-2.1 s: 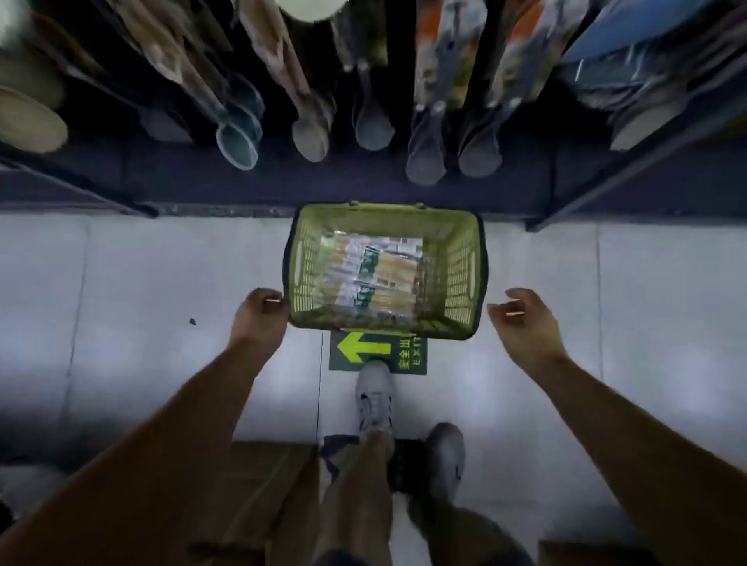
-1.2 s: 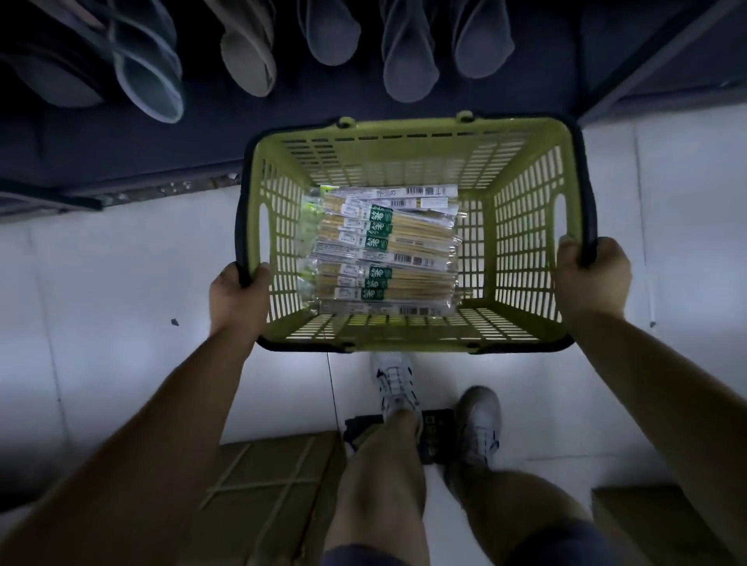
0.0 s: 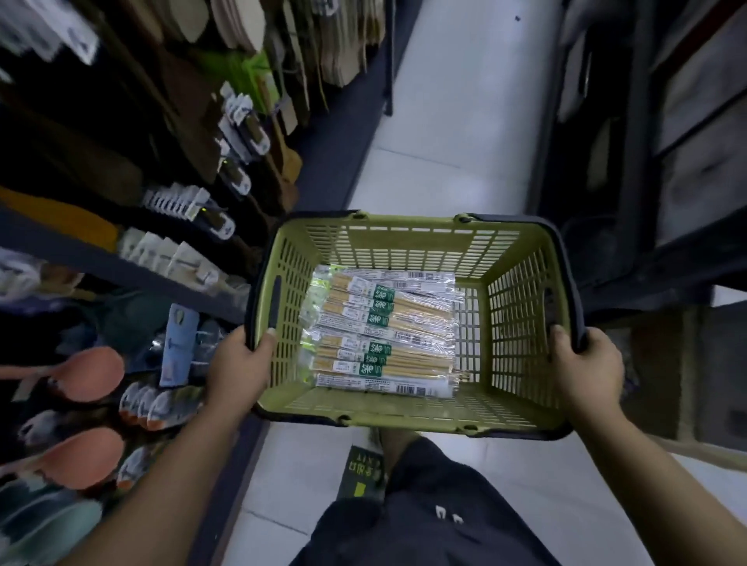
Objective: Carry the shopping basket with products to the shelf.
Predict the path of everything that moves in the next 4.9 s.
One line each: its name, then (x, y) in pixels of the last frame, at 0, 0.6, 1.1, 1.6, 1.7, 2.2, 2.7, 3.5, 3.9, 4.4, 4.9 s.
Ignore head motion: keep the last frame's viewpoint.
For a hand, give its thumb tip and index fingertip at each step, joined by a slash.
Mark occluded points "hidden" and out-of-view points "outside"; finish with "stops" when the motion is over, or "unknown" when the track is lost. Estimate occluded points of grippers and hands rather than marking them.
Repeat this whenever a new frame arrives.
green plastic shopping basket: (414, 326) (453, 137) (495, 9) outside outside outside outside outside outside outside outside
left hand: (270, 329)/(269, 349) (333, 118)/(329, 128) outside/(381, 4) outside outside outside outside outside outside outside outside
right hand: (560, 325)/(559, 340) (582, 155)/(578, 175) (610, 15)/(609, 25) outside outside outside outside outside outside outside outside

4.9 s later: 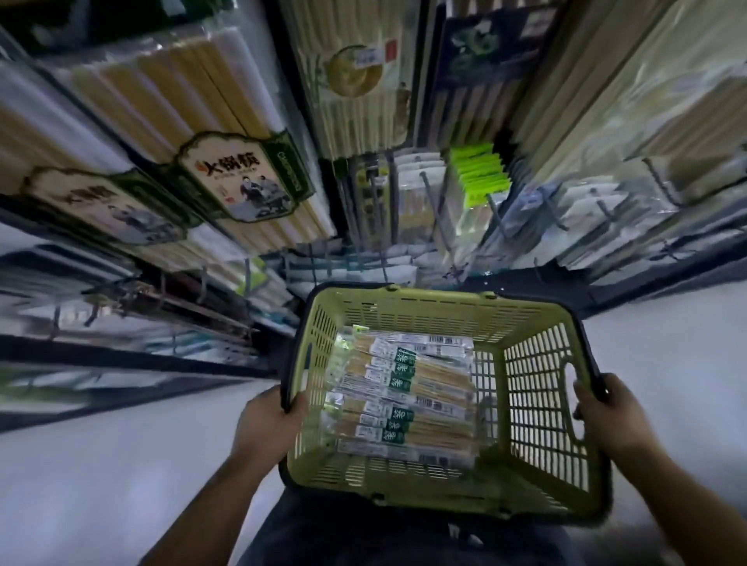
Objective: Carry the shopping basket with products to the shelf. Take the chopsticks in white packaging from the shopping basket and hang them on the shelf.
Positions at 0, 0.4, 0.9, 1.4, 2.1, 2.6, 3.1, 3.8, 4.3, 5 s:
green plastic shopping basket: (446, 401) (420, 423) (379, 405) stops
bunch of white chopstick packs: hidden hidden hidden hidden hidden hidden hidden (344, 385) (324, 405) (319, 411)
left hand: (302, 392)/(291, 415) (296, 444)/(290, 470) (302, 421)/(300, 434) (309, 418)/(308, 428) (309, 405)/(304, 408) (307, 401)/(306, 407) (308, 402)/(304, 404) (328, 402)/(328, 409) (322, 399)/(323, 399) (322, 406)/(320, 399)
right hand: (577, 383)/(581, 394) (521, 383)/(526, 393) (444, 372)/(448, 378) (437, 380)/(440, 380) (385, 403)/(387, 401) (368, 417)/(369, 400) (367, 416)/(367, 406) (350, 399)/(356, 401) (346, 405)/(355, 409) (364, 390)/(365, 386)

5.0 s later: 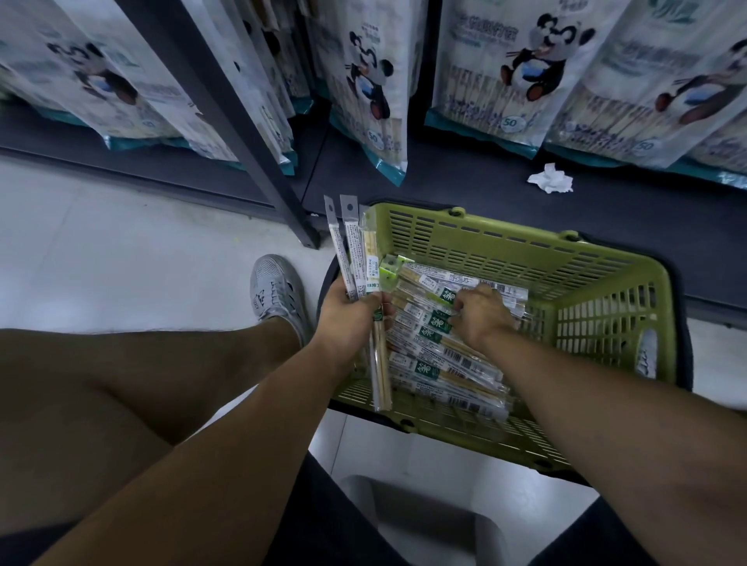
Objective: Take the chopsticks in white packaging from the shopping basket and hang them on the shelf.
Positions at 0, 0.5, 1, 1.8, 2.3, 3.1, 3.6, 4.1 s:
bunch of white chopstick packs: (365, 303) (366, 304) (371, 295) (369, 291) (371, 298) (391, 292) (413, 255) outside
left hand: (377, 296)/(377, 283) (377, 296)/(376, 283) (389, 291)/(392, 286) (376, 276)/(376, 270) (377, 281)/(374, 273) (407, 285)/(402, 274) (439, 204)/(433, 194) outside
right hand: (453, 317)/(457, 311) (450, 320)/(457, 309) (433, 298)/(435, 296) (438, 319)/(443, 317) (441, 337)/(449, 321) (428, 289)/(434, 301) (429, 247)/(483, 252) unknown

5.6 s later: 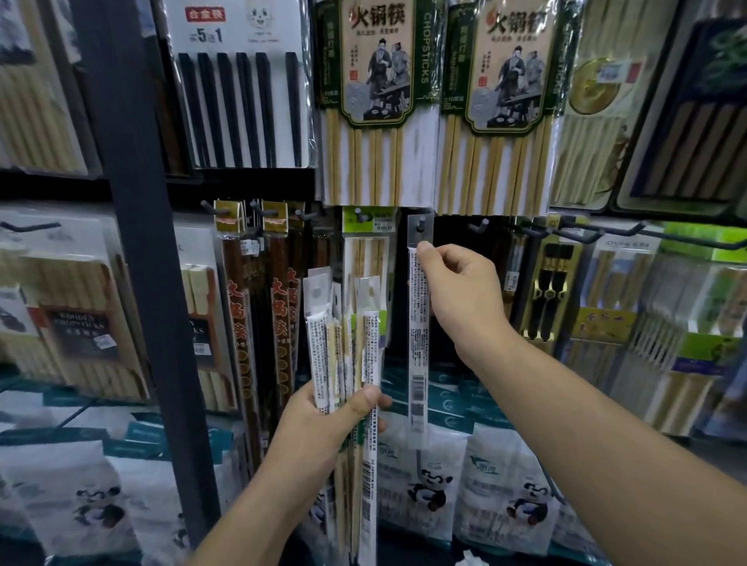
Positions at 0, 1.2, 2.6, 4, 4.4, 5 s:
bunch of white chopstick packs: (344, 414) (332, 409) (323, 395) (328, 394) (338, 393) (328, 387)
white chopstick pack: (419, 333) (396, 326) hidden hidden hidden hidden
white chopstick pack: (369, 420) (414, 350) (414, 304) hidden hidden hidden
white chopstick pack: hidden hidden (371, 407) (415, 337) (408, 300) hidden
white chopstick pack with green label: hidden hidden hidden hidden (354, 399) (388, 361)
left hand: (375, 386)/(377, 395) (375, 385)/(358, 381) (381, 372)/(370, 366) (344, 353)/(372, 362) (363, 360)/(370, 356) (354, 357)/(367, 353)
right hand: (425, 241)/(418, 275) (426, 232)/(415, 263) (379, 323)/(382, 342) (425, 252)/(425, 275) (359, 298)/(367, 313) (410, 258)/(400, 268)

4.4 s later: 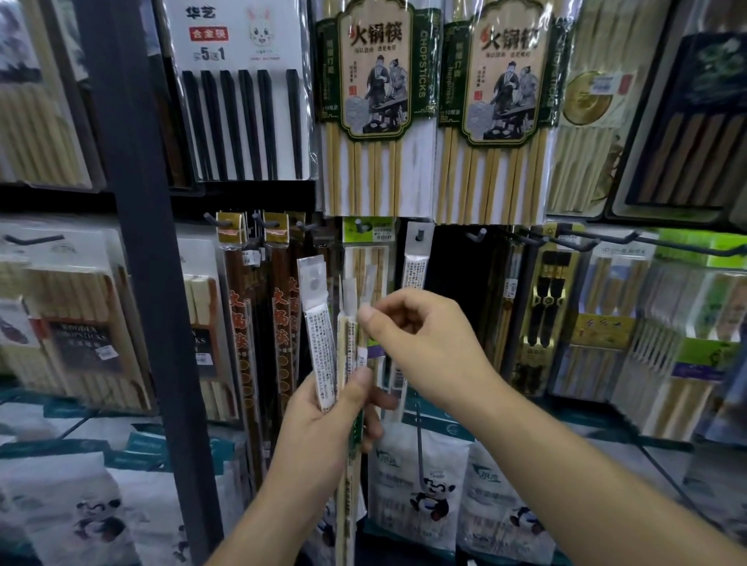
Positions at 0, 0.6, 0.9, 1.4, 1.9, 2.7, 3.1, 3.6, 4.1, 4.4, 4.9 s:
white chopstick pack with green label: (356, 408) (390, 370) (392, 362) (408, 354) (417, 327) hidden hidden hidden hidden hidden hidden
white chopstick pack: hidden hidden hidden hidden hidden (418, 355) (407, 328) (414, 336) hidden hidden hidden
white chopstick pack with green label: hidden hidden hidden hidden hidden hidden (345, 421) (359, 420) (411, 363) (413, 361) (405, 340)
left hand: (364, 369)/(371, 365) (356, 366)/(368, 361) (351, 363)/(364, 368) (347, 363)/(359, 374) (367, 370)/(388, 376) (349, 363)/(371, 368) (350, 364)/(365, 369) (358, 361)/(380, 365) (353, 368)/(379, 365) (349, 357)/(357, 363) (362, 370)/(377, 353)
right hand: (360, 307)/(368, 322) (410, 268)/(400, 277) (424, 242)/(409, 273) (424, 247)/(419, 283) (357, 313)/(362, 322) (428, 240)/(424, 270) (423, 259)/(430, 279) (373, 301)/(364, 317) (429, 242)/(418, 270) (428, 239)/(420, 271) (402, 271)/(398, 297)

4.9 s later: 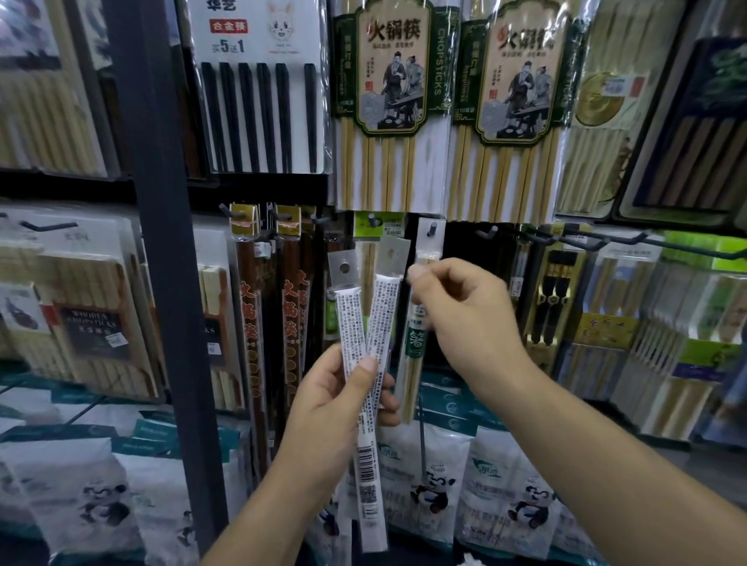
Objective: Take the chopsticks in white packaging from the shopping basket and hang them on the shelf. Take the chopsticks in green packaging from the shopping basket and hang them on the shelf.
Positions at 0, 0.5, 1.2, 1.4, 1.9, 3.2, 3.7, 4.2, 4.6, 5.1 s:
white chopstick pack: (375, 362) (413, 353) (419, 329) (419, 329) hidden hidden hidden hidden hidden hidden
white chopstick pack: (361, 403) (363, 402) (357, 404) (374, 398) (400, 356) (407, 316) (406, 311) (406, 311) hidden hidden
left hand: (373, 361)/(388, 345) (379, 366)/(399, 359) (372, 359)/(396, 360) (400, 353)/(417, 343) (425, 307)/(430, 301) (424, 259)/(442, 251) (420, 333)/(412, 309) outside outside outside
right hand: (414, 265)/(409, 291) (441, 250)/(435, 270) (449, 258)/(443, 282) (440, 265)/(427, 279) (446, 233)/(439, 257) (403, 317)/(434, 266) (427, 374)/(444, 324) outside outside outside

